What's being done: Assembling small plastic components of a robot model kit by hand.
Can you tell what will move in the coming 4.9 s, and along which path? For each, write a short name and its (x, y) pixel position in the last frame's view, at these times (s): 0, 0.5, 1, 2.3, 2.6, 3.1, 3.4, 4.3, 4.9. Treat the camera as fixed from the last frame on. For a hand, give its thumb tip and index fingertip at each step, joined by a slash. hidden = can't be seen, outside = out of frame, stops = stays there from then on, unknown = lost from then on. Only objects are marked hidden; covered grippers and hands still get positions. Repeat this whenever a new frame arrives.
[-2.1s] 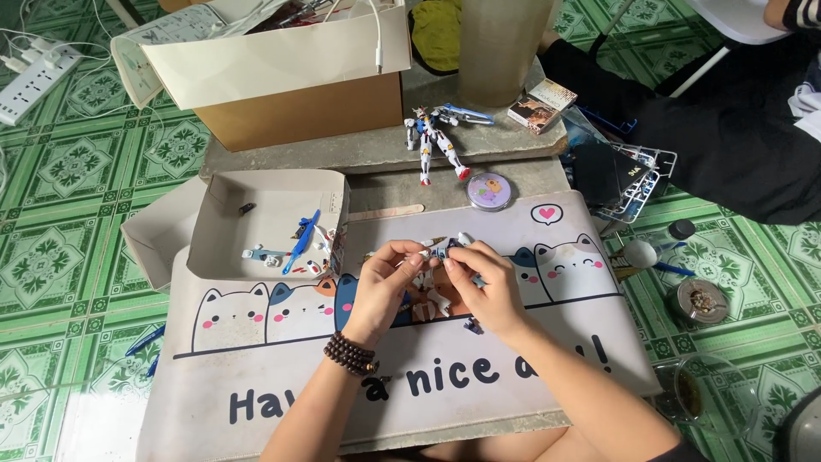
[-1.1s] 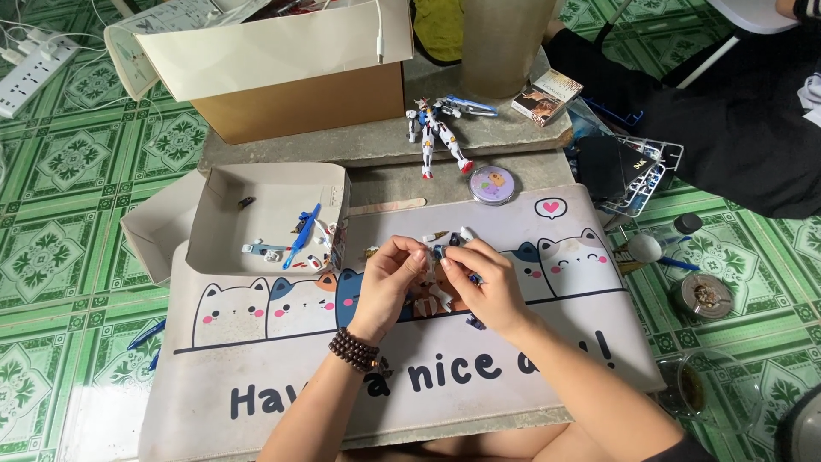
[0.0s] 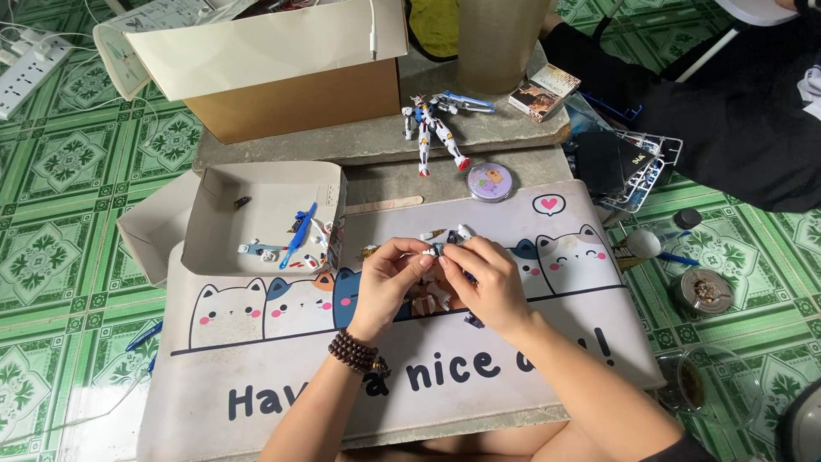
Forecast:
small white robot head: (431, 252) (433, 252) (435, 255) (433, 261) (430, 265) (431, 266) (432, 274) (433, 279) (412, 251)
left hand: (430, 258)/(426, 249) (434, 263)/(430, 252) (434, 264)/(429, 257) (435, 269)/(430, 248) (433, 273)/(428, 249) (435, 273)/(427, 250) (433, 282)/(426, 271) (432, 286)/(427, 273) (418, 260)/(420, 243)
right hand: (441, 257)/(439, 252) (441, 260)/(437, 253) (443, 258)/(436, 253) (443, 259)/(432, 257) (443, 263)/(434, 265) (440, 264)/(432, 264) (440, 270)/(428, 268) (443, 275)/(433, 274) (440, 266)/(431, 249)

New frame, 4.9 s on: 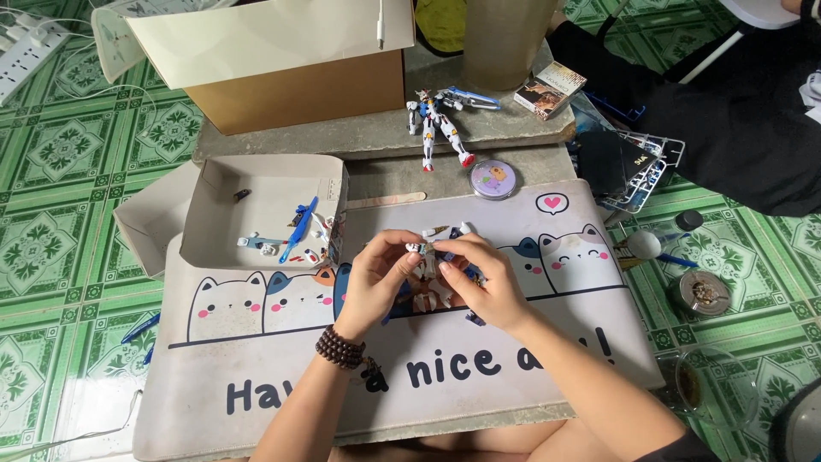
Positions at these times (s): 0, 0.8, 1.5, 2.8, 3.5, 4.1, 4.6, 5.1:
small white robot head: (414, 248) (419, 250) (425, 254) (428, 253) (431, 259) (437, 254) (444, 252) (448, 251)
blue and red robot torso: (472, 272) (434, 255) (438, 253) (440, 254) (443, 254) (441, 262) stops
left hand: (420, 257)/(422, 240) (428, 261)/(421, 242) (434, 265)/(431, 244) (431, 261)/(431, 253) (438, 268)/(431, 256) (431, 263)/(432, 247) (428, 262)/(441, 245) (425, 271)/(438, 252)
right hand: (443, 264)/(434, 246) (444, 265)/(435, 248) (441, 261)/(439, 237) (446, 256)/(435, 238) (443, 264)/(436, 243) (450, 256)/(438, 241) (454, 251)/(439, 237) (459, 255)/(439, 238)

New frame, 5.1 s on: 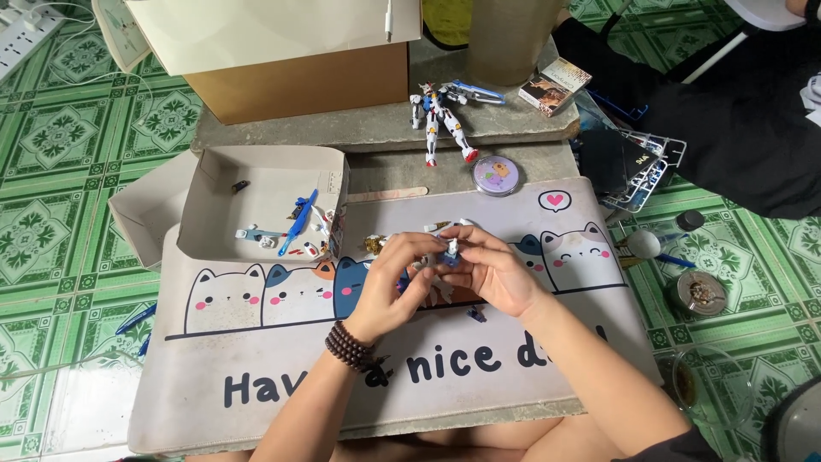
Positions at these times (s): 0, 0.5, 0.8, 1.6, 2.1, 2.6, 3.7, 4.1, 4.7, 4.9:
left hand: (433, 265)/(446, 246) (441, 264)/(444, 254) (443, 266)/(436, 254) (442, 269)/(435, 258) (438, 263)/(437, 251) (431, 257)/(429, 243) (442, 267)/(441, 258) (444, 268)/(444, 263) (452, 279)/(439, 253) (452, 273)/(434, 250)
right hand: (464, 250)/(444, 232) (463, 248)/(448, 239) (457, 245)/(451, 239) (456, 259)/(449, 252) (453, 262)/(448, 247) (454, 256)/(442, 243) (456, 264)/(448, 258) (462, 258)/(444, 258) (460, 269)/(454, 254) (457, 271)/(443, 257)

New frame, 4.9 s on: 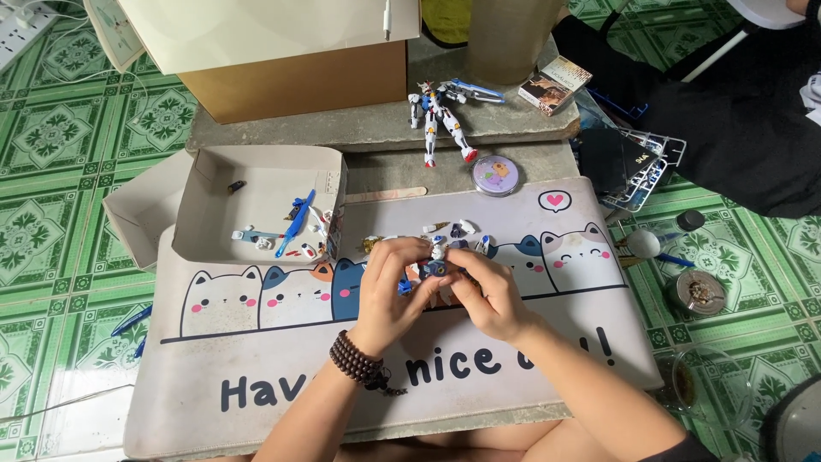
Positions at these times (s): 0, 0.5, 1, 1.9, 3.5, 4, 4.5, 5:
blue and red robot torso: (436, 267) (438, 274) (440, 276) (439, 277) (430, 250) stops
blue and white robot arm: (409, 280) (413, 284) (408, 286) (408, 285) (391, 297) stops
left hand: (448, 274)/(430, 251) (446, 275)/(434, 258) (433, 269)/(433, 267) (429, 268)/(430, 264) unknown
right hand: (454, 273)/(440, 258) (451, 279)/(447, 256) (449, 280)/(451, 265) (452, 276)/(448, 265) (437, 261)/(439, 251) (440, 259)/(440, 249) (444, 258)/(442, 250) (429, 270)/(425, 265)

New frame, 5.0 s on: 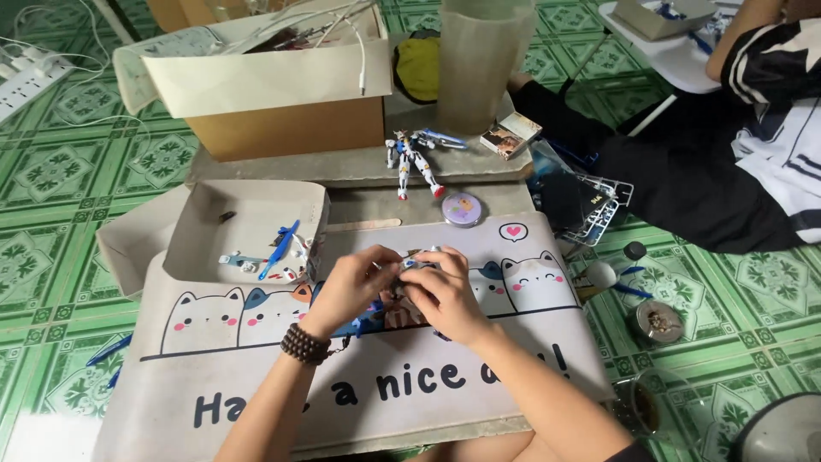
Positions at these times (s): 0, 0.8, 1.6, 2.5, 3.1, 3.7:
white robot leg assembly: (407, 305) (402, 280) (406, 275) (408, 274) stops
left hand: (396, 271)/(398, 263) (350, 235)/(350, 229) (420, 284)/(412, 258) (403, 286)/(410, 253) (411, 289)/(407, 253) (410, 291)/(406, 254)
right hand: (403, 284)/(398, 279) (405, 285)/(403, 281) (414, 276)/(417, 271) (415, 273)/(406, 245) (417, 276)/(413, 254) (422, 281)/(416, 263)

